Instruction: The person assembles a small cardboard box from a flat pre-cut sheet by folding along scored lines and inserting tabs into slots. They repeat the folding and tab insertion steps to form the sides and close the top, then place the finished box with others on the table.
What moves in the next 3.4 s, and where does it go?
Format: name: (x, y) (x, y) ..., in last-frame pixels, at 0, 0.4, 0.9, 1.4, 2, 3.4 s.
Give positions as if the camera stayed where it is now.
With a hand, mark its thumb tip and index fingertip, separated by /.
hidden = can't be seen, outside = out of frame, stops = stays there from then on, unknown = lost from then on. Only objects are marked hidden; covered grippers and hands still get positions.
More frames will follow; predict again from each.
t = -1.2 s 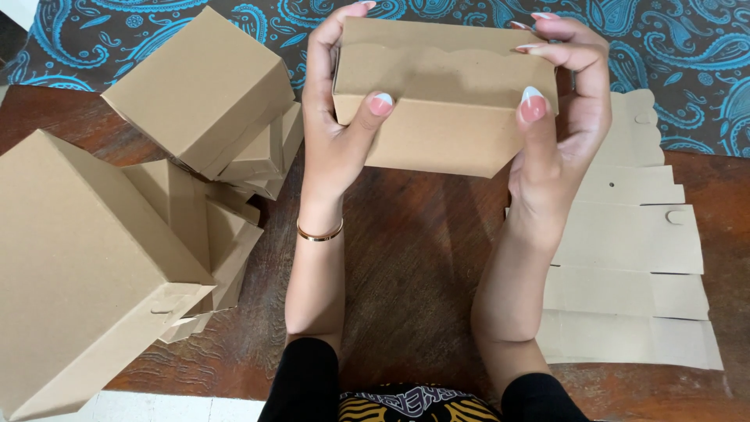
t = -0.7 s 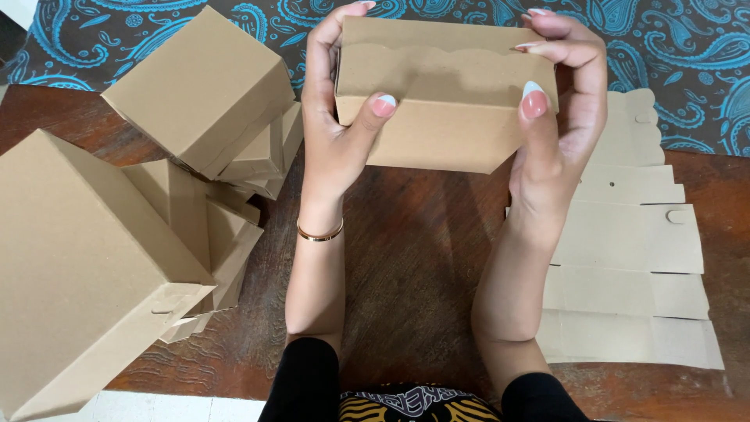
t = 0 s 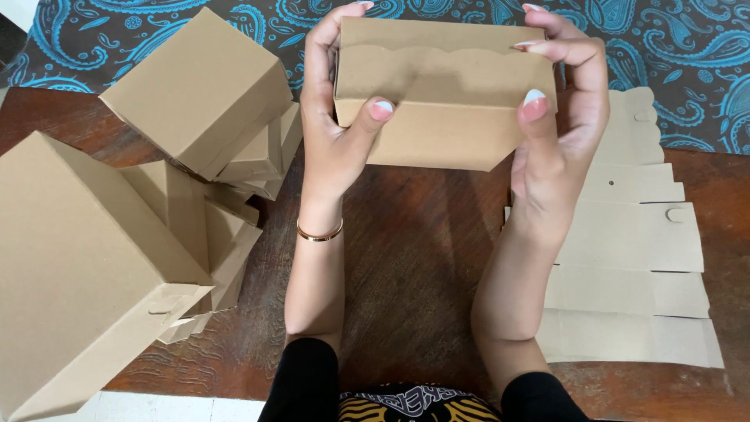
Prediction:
small brown cardboard box: (443, 93) (468, 67) (497, 50) (489, 52) (475, 69) (395, 22)
left hand: (383, 100)/(358, 16) (359, 84)/(343, 2) (478, 115)/(460, 62) (468, 106)/(438, 47) (405, 98)/(371, 12) (502, 139)/(483, 62)
right hand: (533, 99)/(536, 56) (610, 80)/(589, 36) (631, 84)/(591, 27) (626, 77)/(596, 15) (599, 87)/(638, 6) (494, 71)/(465, 53)

